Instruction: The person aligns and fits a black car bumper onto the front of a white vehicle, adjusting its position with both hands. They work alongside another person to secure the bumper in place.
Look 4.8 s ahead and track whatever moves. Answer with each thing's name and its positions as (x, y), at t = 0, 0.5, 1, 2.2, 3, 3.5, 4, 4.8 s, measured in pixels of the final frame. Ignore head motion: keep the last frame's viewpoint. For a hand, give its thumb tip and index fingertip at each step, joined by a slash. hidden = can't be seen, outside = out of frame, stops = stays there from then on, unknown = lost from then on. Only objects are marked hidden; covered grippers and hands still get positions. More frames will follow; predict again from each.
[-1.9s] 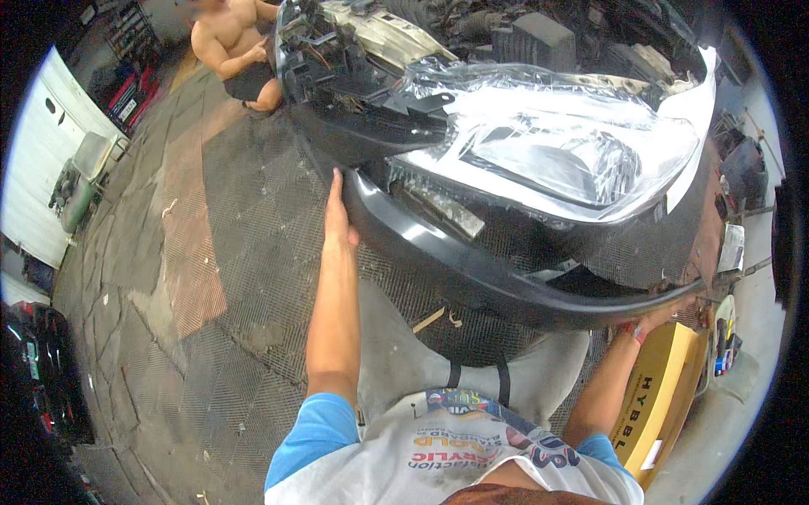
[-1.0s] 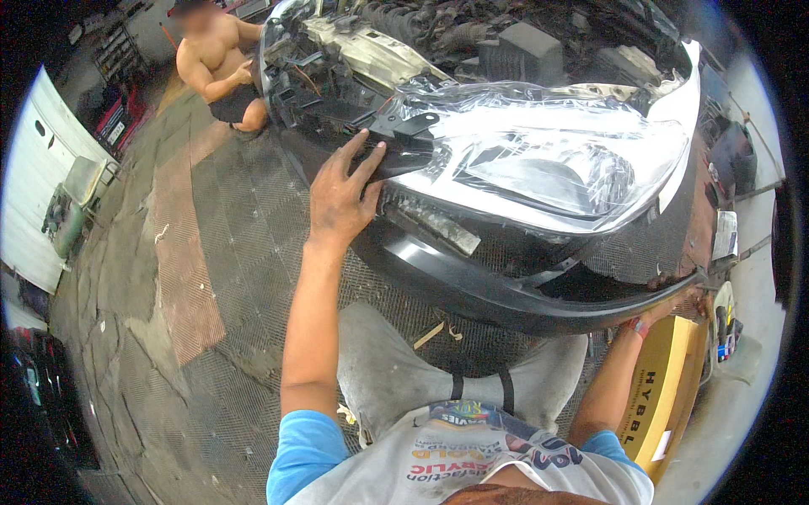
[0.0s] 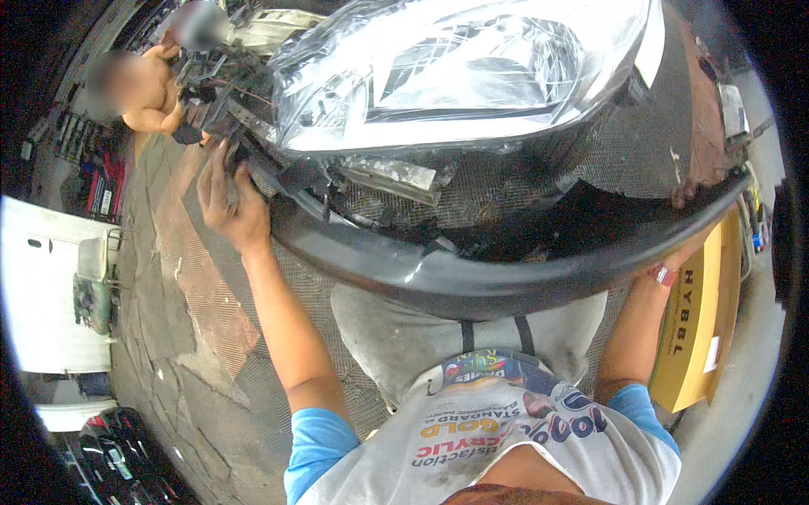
black car bumper: (436, 278) (469, 341) (469, 335) (449, 313) (443, 334) (447, 334) stops
small gray plastic bracket: (298, 177) (298, 177) (301, 185) (307, 185) (316, 179) (303, 186) (327, 186) (375, 210)
left hand: (239, 163)/(224, 143) (216, 246)/(220, 230) (279, 201)/(291, 185) (346, 184)/(294, 157) (348, 190)/(311, 158) (317, 189)/(302, 175) (359, 219)/(352, 187) (368, 215)/(381, 198)
right hand: (713, 196)/(703, 169) (708, 267)/(688, 265) (706, 255)/(683, 257) (708, 274)/(688, 274) (710, 268)/(692, 270) (712, 272)/(696, 274) (713, 270)/(699, 272) (715, 269)/(708, 270)

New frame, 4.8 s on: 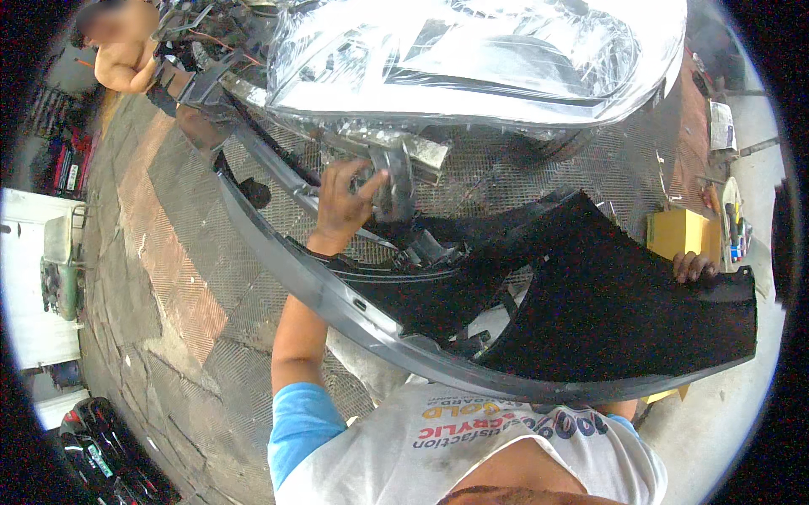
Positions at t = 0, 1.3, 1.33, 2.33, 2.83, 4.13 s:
black car bumper: (449, 322) (436, 172) (436, 172) (416, 185) (422, 174) (475, 179)
small gray plastic bracket: (392, 183) (240, 343) stops
left hand: (366, 187)/(387, 169) (301, 158)/(294, 143) (302, 156)/(296, 142) (314, 168)/(302, 158) (301, 159)/(305, 145) (285, 87)/(253, 47)
right hand: (713, 277)/(708, 278) (712, 149)/(690, 134) (709, 147)/(688, 134) (705, 158)/(680, 128) (705, 160)/(683, 128) (699, 145)/(677, 125)

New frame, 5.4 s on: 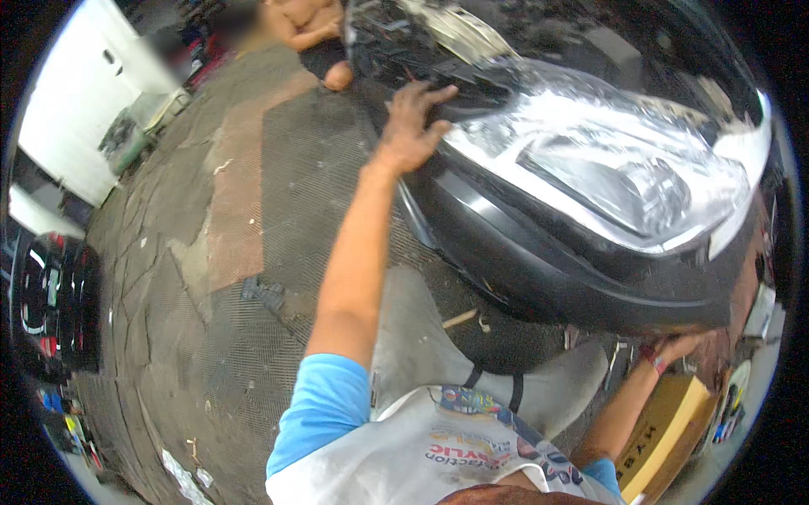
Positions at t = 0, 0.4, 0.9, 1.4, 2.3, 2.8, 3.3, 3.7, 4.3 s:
black car bumper: (506, 246) (512, 253) (528, 256) (534, 274) (520, 263) (524, 258) (530, 236) (516, 238) (529, 242)
left hand: (448, 126)/(449, 90) (451, 125)/(442, 91) (446, 117)/(426, 92) (437, 111)/(428, 90) (399, 99)/(419, 86) (447, 90)/(434, 60) unknown
right hand: (717, 333)/(708, 307) (714, 319)/(701, 300) (713, 316)/(702, 299) (704, 328)/(696, 311) (685, 323)/(674, 300) unknown

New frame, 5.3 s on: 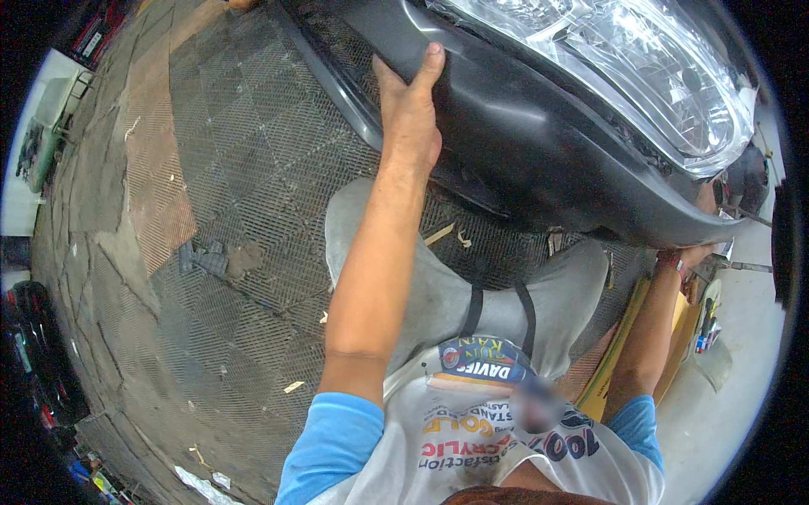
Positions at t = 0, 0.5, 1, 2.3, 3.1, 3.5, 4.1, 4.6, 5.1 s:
black car bumper: (518, 139) (516, 143) (511, 141) (517, 162) (516, 156) (516, 159) (487, 146) (560, 173) (579, 165)
left hand: (438, 50)/(392, 43) (443, 54)/(391, 51) (440, 49)/(394, 40) (457, 42)/(390, 47) (433, 40)/(385, 49) (436, 41)/(404, 48) (426, 41)/(359, 63) (646, 216)/(674, 156) (666, 210)/(689, 185)
right hand: (703, 219)/(701, 214) (713, 234)/(710, 212) (708, 232)/(705, 223) (701, 215)/(679, 195) (691, 196)/(667, 181) (689, 195)/(665, 183) (688, 190)/(663, 178) (689, 193)/(663, 183) (686, 187)/(664, 174)

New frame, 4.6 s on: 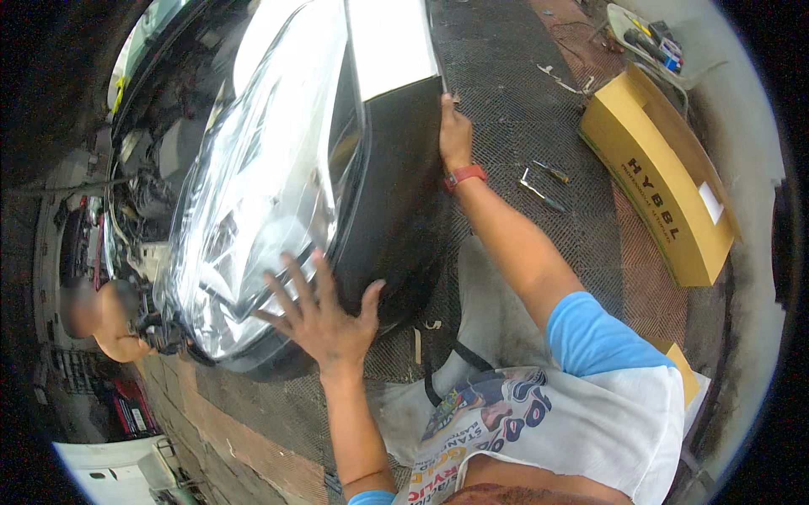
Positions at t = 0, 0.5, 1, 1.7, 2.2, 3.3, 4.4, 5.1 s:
black car bumper: (373, 271) (390, 223) (390, 213) (418, 205) (313, 324) (283, 278) stops
left hand: (376, 284)/(315, 249) (395, 231)/(374, 188) (401, 210)/(381, 167) (406, 198)/(386, 153) (393, 198)/(378, 145) (372, 436)/(371, 438) outside (213, 493)/(224, 495)
right hand: (448, 96)/(439, 121) (434, 107)/(424, 124) (484, 51)/(497, 39) (436, 49)/(454, 42) (401, 134)/(396, 109) (441, 116)/(449, 87) (250, 377)/(265, 344) (148, 360)/(157, 348)

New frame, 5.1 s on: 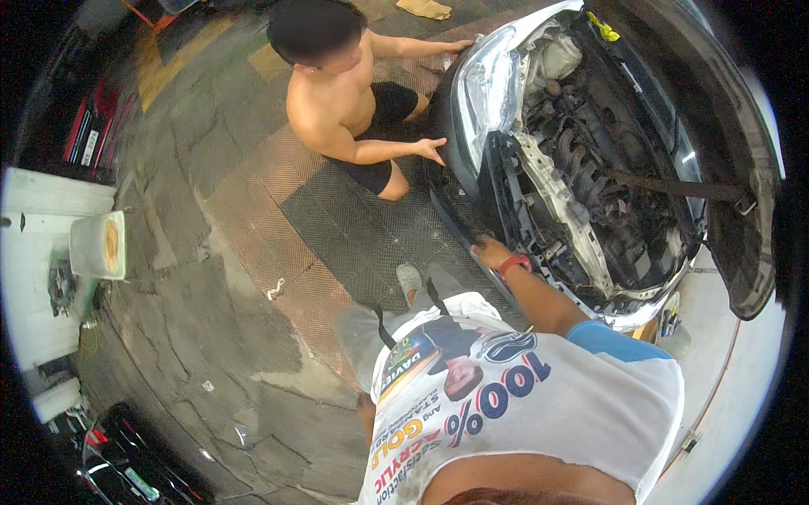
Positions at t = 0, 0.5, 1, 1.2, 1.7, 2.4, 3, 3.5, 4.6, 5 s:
black car bumper: (487, 215) (487, 215) (487, 215) (487, 215) (487, 215) (487, 215) (487, 215) (461, 244) (428, 229) (419, 216)
left hand: (345, 380)/(346, 381) (242, 277)/(245, 280) (203, 197)/(207, 200) (221, 180)/(224, 178) (215, 154)/(216, 156) (359, 251)/(363, 236) (417, 222)/(408, 210) (542, 237)/(528, 230) (522, 220)/(527, 206) (523, 209)/(530, 197)
right hand: (475, 249)/(484, 242) (457, 303)/(471, 302) (359, 256)/(377, 260) (331, 249)/(349, 255) (244, 351)/(252, 361) (377, 403)/(380, 404) (453, 333)/(455, 336) (545, 255)/(527, 258) (515, 223)/(513, 226) (517, 205)/(514, 207)

